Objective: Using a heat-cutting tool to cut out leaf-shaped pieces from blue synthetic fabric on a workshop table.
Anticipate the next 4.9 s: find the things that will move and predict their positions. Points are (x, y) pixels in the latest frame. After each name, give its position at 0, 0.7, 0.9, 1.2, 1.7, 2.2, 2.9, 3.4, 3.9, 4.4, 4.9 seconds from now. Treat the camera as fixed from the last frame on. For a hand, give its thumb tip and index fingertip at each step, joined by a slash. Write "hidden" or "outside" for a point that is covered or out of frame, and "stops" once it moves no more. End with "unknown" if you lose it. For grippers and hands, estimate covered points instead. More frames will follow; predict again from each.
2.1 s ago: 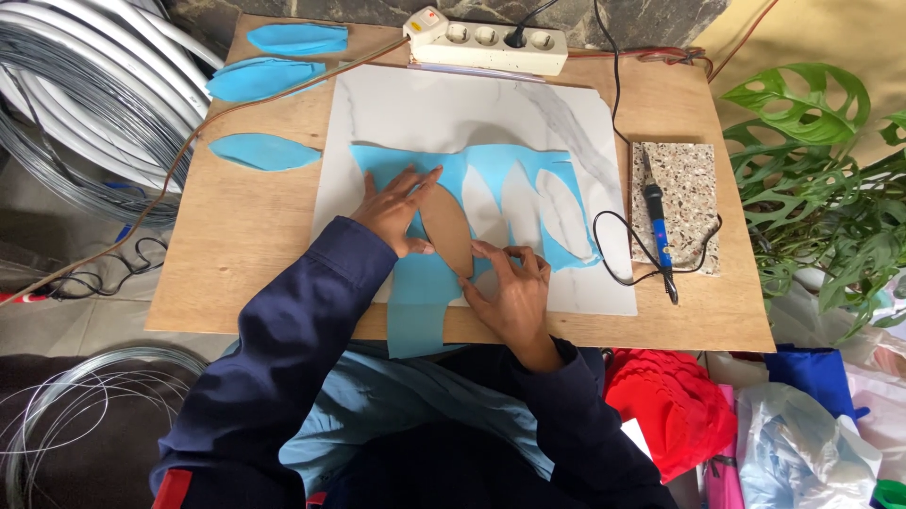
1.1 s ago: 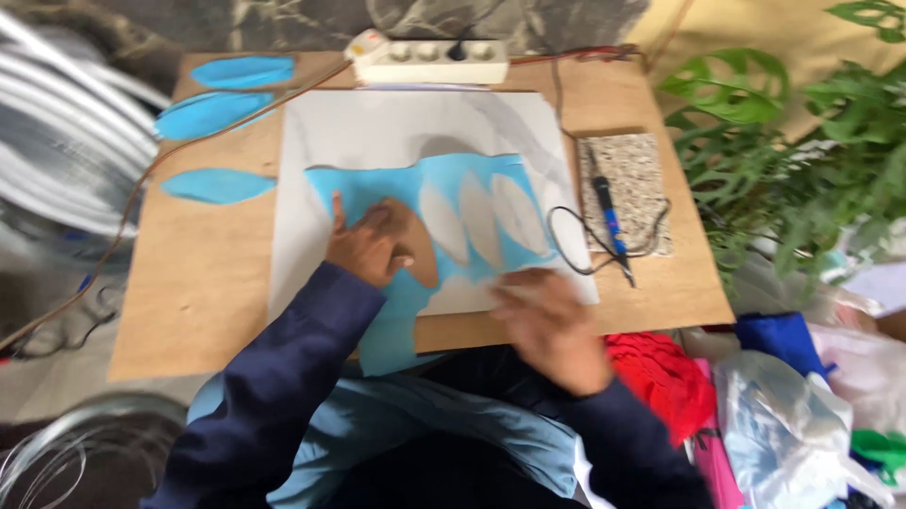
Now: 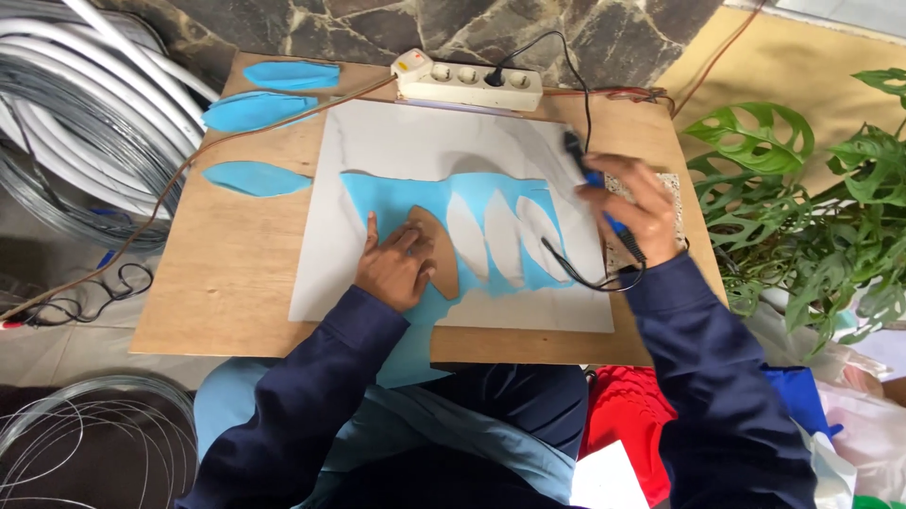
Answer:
blue and black soldering iron: (597, 188) (502, 213) (499, 211) (495, 209) (491, 212) (495, 220) (510, 245) (511, 261) (516, 280) (510, 299) (508, 324)
left hand: (434, 268)/(430, 247) (447, 276)/(432, 248) (446, 278)/(432, 249) (444, 279)/(433, 249) (444, 278)/(433, 249) (443, 279)/(434, 248) (444, 280)/(435, 251) (463, 285)/(443, 247) (457, 283)/(442, 250) (444, 282)/(437, 250) (443, 285)/(438, 248)
right hand: (582, 198)/(577, 195) (491, 214)/(495, 204) (487, 212)/(492, 203) (483, 208)/(487, 201) (480, 211)/(481, 206) (484, 220)/(484, 213) (501, 243)/(499, 238) (507, 259)/(500, 260) (507, 283)/(503, 280) (503, 299)/(498, 299) (501, 321)/(497, 322)

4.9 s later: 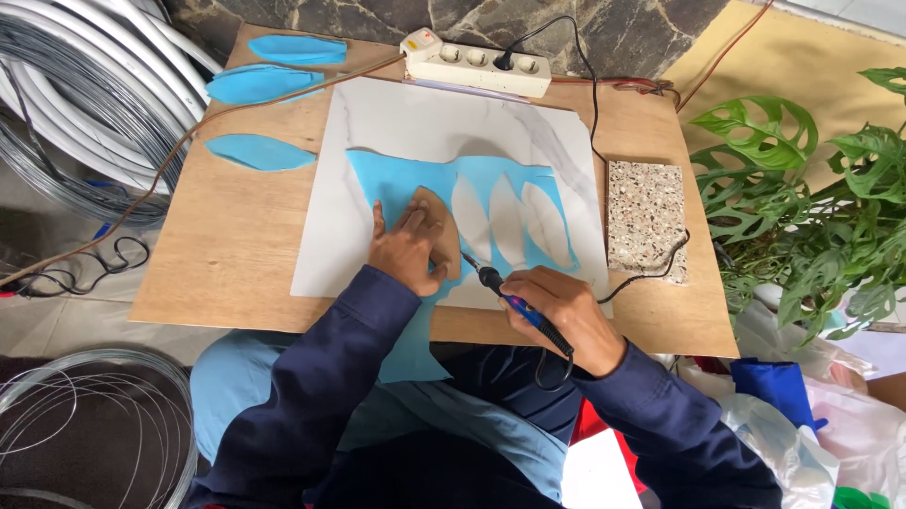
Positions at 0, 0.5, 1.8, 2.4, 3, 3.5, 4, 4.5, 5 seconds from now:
blue and black soldering iron: (514, 300) (512, 317) (470, 193) (468, 186) (473, 187) (480, 194) (469, 189) (430, 191) (421, 191)
right hand: (506, 297)/(502, 298) (500, 313)/(498, 310) (458, 192)/(461, 185) (459, 185)/(460, 179) (463, 183)/(466, 181) (471, 190)/(473, 187) (459, 188)/(462, 184) (421, 187)/(422, 186) (413, 190)/(415, 192)

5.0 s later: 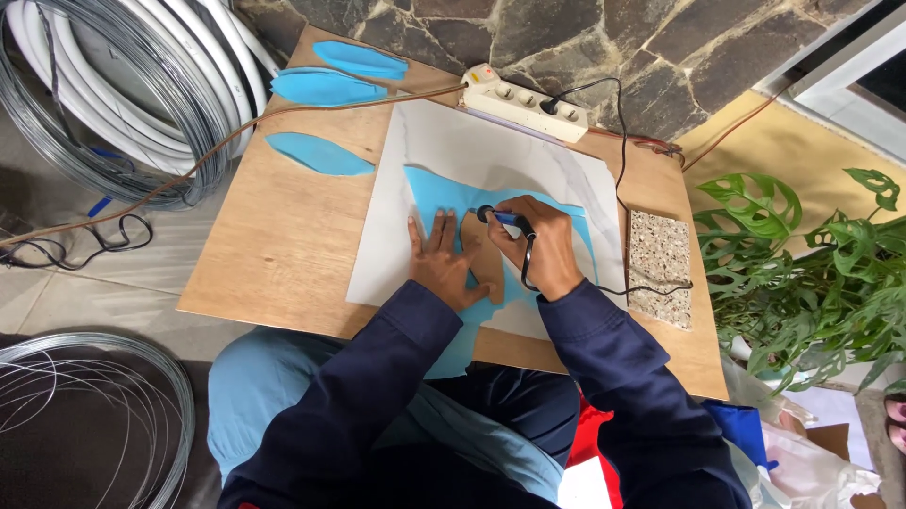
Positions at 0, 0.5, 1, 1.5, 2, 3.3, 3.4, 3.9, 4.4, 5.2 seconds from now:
blue and black soldering iron: (503, 216) (497, 226) (496, 233) (500, 241) (526, 229) (496, 234) (496, 236) (504, 248) (609, 275) (513, 285)
left hand: (486, 281)/(480, 241) (486, 281)/(481, 241) (485, 281)/(480, 242) (487, 282)/(476, 248) (485, 282)/(477, 248) (485, 283)/(477, 248) (485, 283)/(476, 249) (485, 282)/(478, 246) (491, 274)/(476, 246) (468, 235)/(470, 201)
right hand: (494, 214)/(497, 216) (487, 225)/(490, 226) (487, 230)/(490, 233) (492, 238)/(492, 237) (518, 225)/(518, 223) (485, 228)/(492, 231) (487, 230)/(493, 234) (493, 239)/(497, 246) (597, 265)/(599, 265) (500, 273)/(507, 271)

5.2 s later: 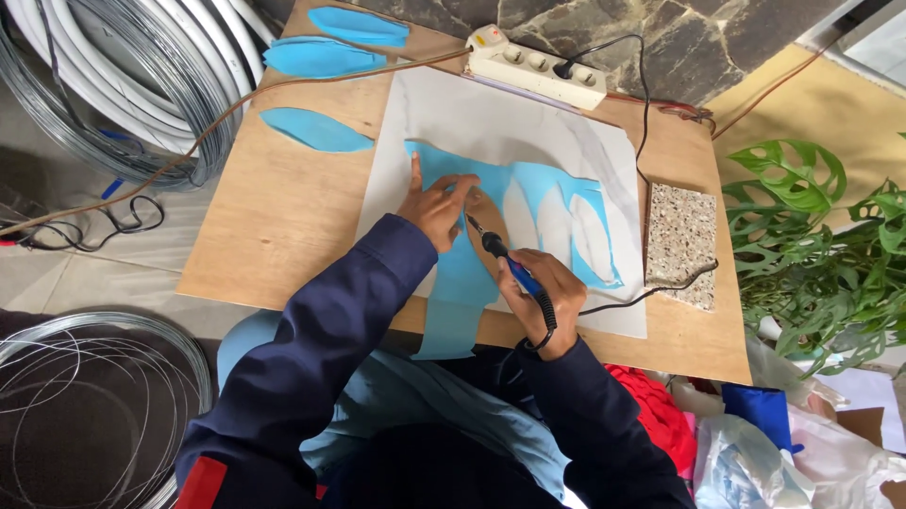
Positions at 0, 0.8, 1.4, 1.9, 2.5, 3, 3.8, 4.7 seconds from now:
blue and black soldering iron: (515, 269) (494, 267) (514, 277) (528, 289) (541, 300) (554, 314) (565, 323) (550, 298)
left hand: (472, 214)/(473, 177) (478, 224)/(475, 176) (467, 226)/(478, 200) (461, 226)/(476, 216) (466, 244)/(474, 217) (465, 243)/(481, 207) (471, 249)/(484, 202) (485, 247)/(489, 210)
right hand: (502, 255)/(509, 253) (481, 259)/(489, 253) (502, 269)/(509, 265) (516, 280)/(522, 278) (530, 292)/(535, 287) (542, 304)/(548, 301) (556, 314)/(560, 312) (541, 293)/(545, 282)

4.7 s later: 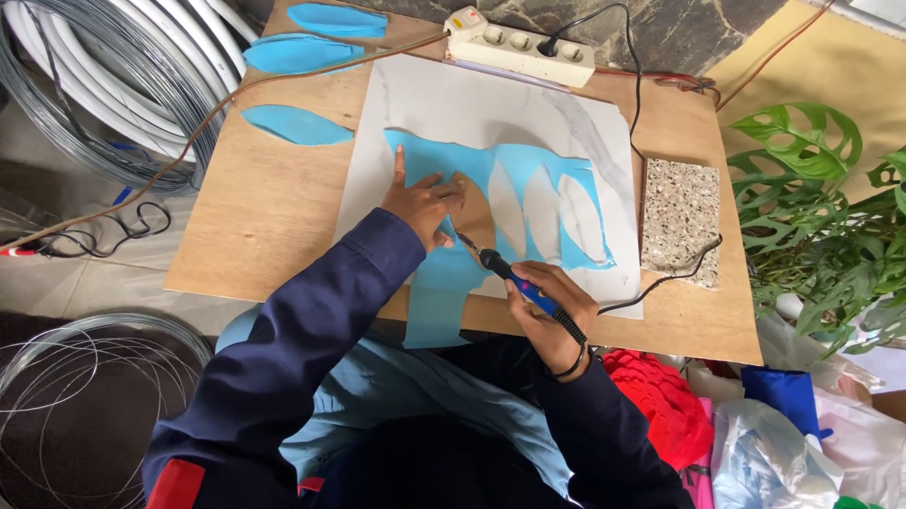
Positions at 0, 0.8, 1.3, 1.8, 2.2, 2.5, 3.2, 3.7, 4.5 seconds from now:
blue and black soldering iron: (517, 280) (531, 296) (537, 302) (542, 306) (547, 313) (552, 318) (557, 321) (535, 303) (543, 316)
left hand: (465, 234)/(468, 196) (454, 237)/(467, 211) (458, 244)/(464, 218) (460, 258)/(467, 213) stops
right hand: (508, 275)/(510, 263) (520, 292)/(525, 282) (530, 297)/(531, 289) (536, 302)/(539, 297) (539, 308)/(543, 304) (544, 314)/(546, 308) (550, 313)/(553, 310) (526, 298)/(529, 292) (538, 311)/(540, 307)

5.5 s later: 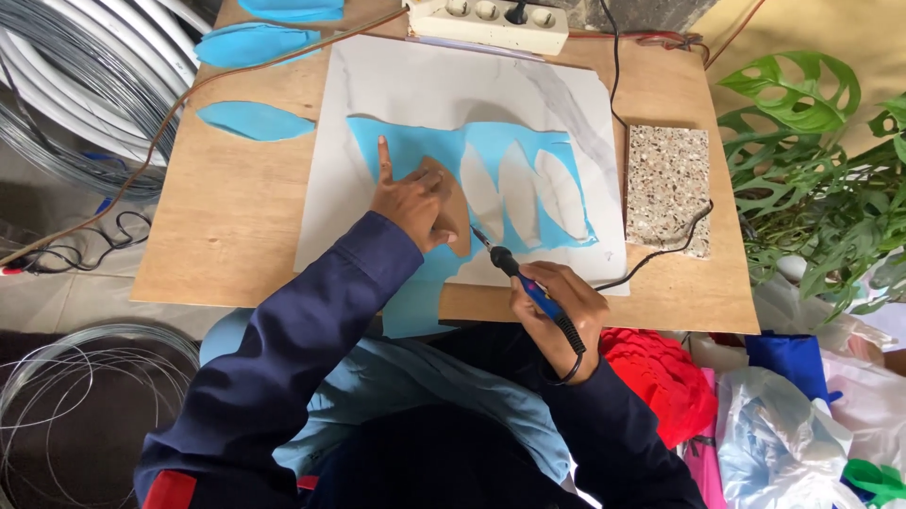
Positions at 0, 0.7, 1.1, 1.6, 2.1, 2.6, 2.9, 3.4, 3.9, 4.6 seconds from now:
blue and black soldering iron: (525, 281) (517, 306) (515, 317) (576, 273) (562, 260) (559, 253) (563, 250) (571, 249) (561, 255) (569, 253)
right hand: (519, 268)/(526, 266) (504, 302)/(510, 294) (503, 313)/(509, 307) (564, 273)/(567, 265) (552, 257)/(558, 253) (551, 250)/(558, 248) stops

